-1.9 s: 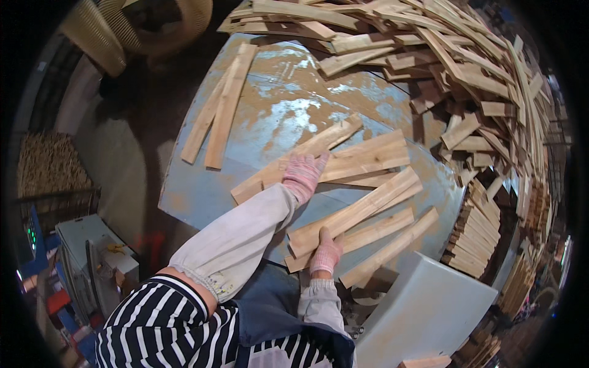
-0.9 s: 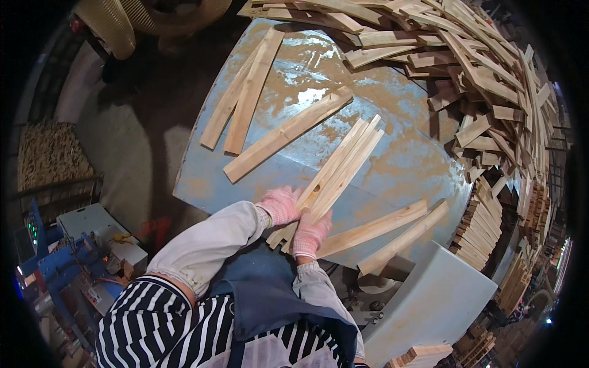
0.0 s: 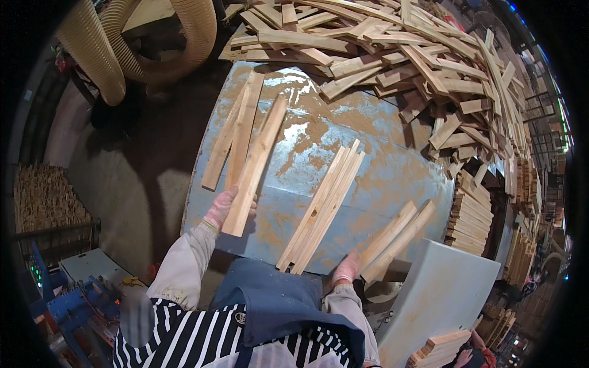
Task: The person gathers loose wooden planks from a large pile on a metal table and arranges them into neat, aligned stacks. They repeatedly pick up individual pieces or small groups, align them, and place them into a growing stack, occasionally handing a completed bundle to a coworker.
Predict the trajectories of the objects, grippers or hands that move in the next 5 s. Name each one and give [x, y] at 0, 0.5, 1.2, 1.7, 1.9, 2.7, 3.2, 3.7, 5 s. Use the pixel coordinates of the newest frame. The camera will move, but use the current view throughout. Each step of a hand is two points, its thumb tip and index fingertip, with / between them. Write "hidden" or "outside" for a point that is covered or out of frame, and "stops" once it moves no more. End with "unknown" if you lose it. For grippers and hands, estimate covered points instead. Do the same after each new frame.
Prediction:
bundle of aligned wooden planks: [322, 207] [322, 207] [322, 207] [322, 207] [318, 206] [319, 199] [319, 199] [315, 202] [321, 184]
wooden plank: [256, 164] [254, 116] [238, 140] stops
pair of wooden planks: [354, 80] [354, 80] [365, 89] [286, 175] [304, 194] [305, 186] [305, 186] hidden hidden
wooden plank: hidden [424, 71] [404, 87] [367, 197] [341, 203] [340, 203] [340, 203] hidden hidden
wooden plank: hidden hidden hidden [405, 79] [405, 79] [396, 92] [376, 207] [376, 214] hidden
wooden plank: hidden hidden hidden hidden hidden hidden [302, 106] [296, 169] hidden
left hand: [236, 184]/[254, 195] [280, 129]/[269, 98] [340, 112]/[346, 87] [271, 221]/[267, 198] [286, 238]/[283, 215] [371, 57]/[372, 40] [269, 153]/[267, 134] [275, 227]/[266, 202] [377, 78]/[383, 53]
right hand: [352, 250]/[349, 250] [407, 190]/[409, 186] [417, 81]/[414, 85] [351, 253]/[355, 253] [308, 269]/[309, 263] [402, 91]/[393, 94] [358, 245]/[371, 244] [338, 241]/[342, 237] [402, 128]/[420, 124]

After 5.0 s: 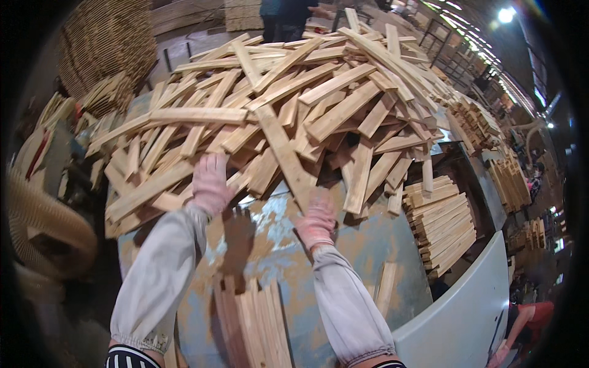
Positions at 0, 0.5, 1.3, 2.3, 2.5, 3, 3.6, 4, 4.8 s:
bundle of aligned wooden planks: [255, 324] [255, 324] [255, 324] [255, 324] [255, 324] [265, 336] [264, 334] [247, 330] [258, 331]
wooden plank: [285, 156] [364, 95] [317, 308] [280, 325] [280, 325] hidden hidden hidden hidden
wooden plank: [219, 144] [231, 137] [213, 329] hidden hidden hidden hidden hidden hidden
wooden plank: hidden hidden hidden [239, 160] [226, 214] [221, 346] hidden hidden hidden
wooden plank: [360, 175] [360, 175] [360, 175] [359, 182] [350, 215] [303, 325] hidden hidden hidden
left hand: [234, 187]/[221, 153] [238, 159]/[237, 147] outside [246, 201]/[233, 183] [209, 254]/[201, 235] outside [217, 317]/[211, 312] [150, 313]/[179, 299] [221, 352]/[214, 338]
right hand: [299, 215]/[317, 194] [342, 112]/[339, 120] [321, 337]/[315, 338] [359, 184]/[367, 182] [346, 240]/[352, 235] outside/[313, 357] [297, 297]/[305, 289] [298, 310]/[303, 291] [307, 347]/[302, 336]

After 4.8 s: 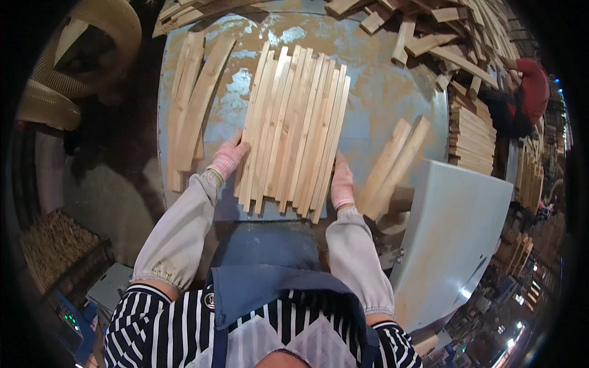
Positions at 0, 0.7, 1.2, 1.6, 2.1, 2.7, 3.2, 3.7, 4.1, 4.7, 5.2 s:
bundle of aligned wooden planks: [293, 131] [276, 142] [413, 148] [466, 264] [454, 282] [469, 276] stops
wooden plank: hidden hidden hidden hidden hidden [399, 34] [399, 34] [399, 34] [399, 34] [399, 34] [315, 160]
wooden plank: hidden hidden hidden hidden hidden hidden hidden [386, 12] [394, 26] [352, 95] [355, 113]
wooden plank: hidden hidden hidden hidden hidden hidden hidden outside [384, 9] [249, 97] [319, 85]
left hand: [248, 143]/[243, 131] [241, 143]/[244, 134] [353, 116]/[348, 91] [471, 246]/[469, 237] [469, 268]/[466, 256] [457, 165]/[457, 150] outside outside [374, 12]/[368, 16] [246, 138]/[237, 135] [315, 142]/[301, 107]
right hand: [336, 160]/[333, 150] [299, 170]/[313, 158] [412, 224]/[434, 211] [451, 298]/[455, 292] [445, 310]/[440, 308] [487, 258]/[494, 248] [434, 29]/[420, 31] [418, 8]/[411, 15] [407, 31]/[404, 30] [339, 150]/[349, 149] [327, 148]/[354, 142]

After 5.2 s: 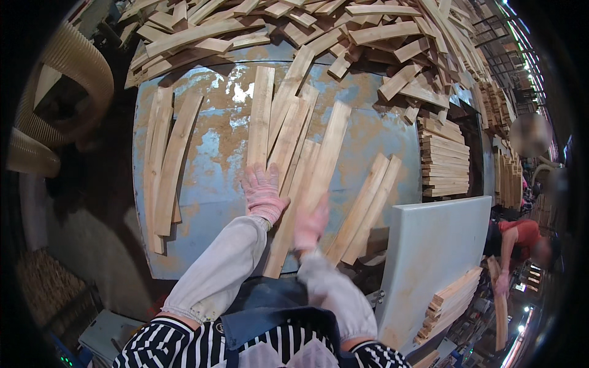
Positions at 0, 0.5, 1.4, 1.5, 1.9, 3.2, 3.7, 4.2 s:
wooden plank: [290, 213] [328, 217] [325, 207] [309, 182] hidden hidden hidden hidden
wooden plank: [325, 166] [341, 189] [342, 167] [328, 156] hidden hidden hidden hidden
pair of wooden planks: [271, 120] [271, 120] [271, 100] [250, 155] [227, 204] hidden hidden hidden
wooden plank: hidden hidden hidden hidden hidden [219, 58] [292, 167] [257, 173]
wooden plank: hidden hidden hidden hidden hidden [172, 32] [187, 55] [183, 57]
left hand: [288, 200]/[271, 165] [274, 180]/[260, 152] [262, 128]/[242, 101] [252, 174]/[239, 150] [244, 225]/[211, 210] [190, 76]/[188, 68] [229, 241]/[217, 226] [195, 80]/[169, 81]
right hand: [300, 204]/[327, 194] [310, 234]/[339, 224] [317, 219]/[343, 201] [303, 216]/[321, 194] [256, 222]/[268, 202] [234, 79]/[245, 61] [293, 238]/[303, 226] [272, 36]/[296, 15]

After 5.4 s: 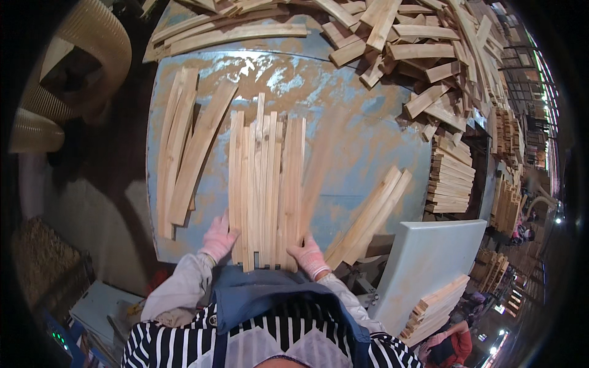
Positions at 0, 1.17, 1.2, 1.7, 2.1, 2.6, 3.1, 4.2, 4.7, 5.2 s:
bundle of aligned wooden planks: [267, 189] [262, 192] [261, 192] [272, 182] [265, 183] [263, 179] [263, 179] [267, 183] [285, 167] [293, 189]
wooden plank: hidden [356, 78] [354, 91] [297, 181] [295, 193] [297, 185] hidden hidden hidden hidden
wooden plank: hidden hidden hidden hidden [238, 190] [199, 133] [208, 134] stops
wooden plank: hidden hidden hidden hidden hidden [365, 47] [359, 48] [298, 188] hidden hidden
left hand: [238, 231]/[226, 209] [231, 200]/[218, 186] [233, 204]/[219, 190] [269, 235]/[249, 208] [287, 237]/[271, 212] [212, 203]/[192, 184] [247, 200]/[227, 177] [236, 162]/[230, 154] [222, 133]/[226, 125] [270, 199]/[253, 165]
right hand: [290, 247]/[297, 237] [351, 119]/[350, 120] [347, 139]/[347, 138] [306, 147]/[310, 133] [289, 122]/[293, 114] [340, 121]/[335, 122] [347, 48]/[368, 59] [314, 172]/[313, 166] [329, 154]/[340, 141] [333, 213]/[334, 187]

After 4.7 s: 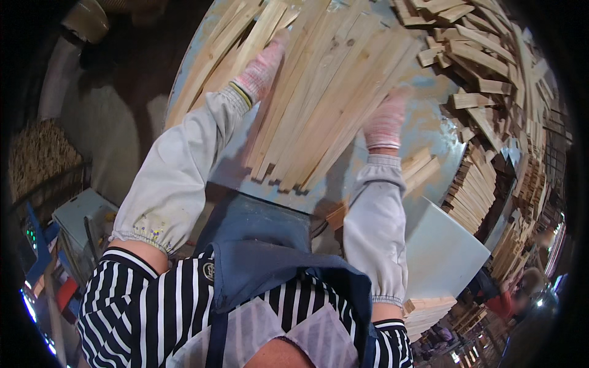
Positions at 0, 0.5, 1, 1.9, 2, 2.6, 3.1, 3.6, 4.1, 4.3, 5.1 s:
bundle of aligned wooden planks: [322, 97] [323, 119] [300, 125] [429, 150] [451, 186] [440, 242] [437, 305] [408, 327] [447, 308] stops
left hand: [275, 33]/[278, 37] [302, 105]/[292, 81] [263, 139]/[257, 127] [374, 146]/[371, 126] [409, 189]/[409, 166] [428, 249]/[432, 224] [445, 299]/[444, 290] [418, 332]/[418, 313] [449, 268]/[457, 249] [449, 136]/[441, 113] [447, 70]/[439, 64]
right hand: [371, 93]/[384, 86] [360, 150]/[365, 132] [322, 156]/[331, 154] [401, 227]/[428, 227] [413, 256]/[433, 253] [406, 276]/[414, 278] [419, 326]/[419, 319] [394, 343]/[387, 342] [457, 309]/[463, 307] [488, 227]/[491, 219] [466, 93]/[455, 95]

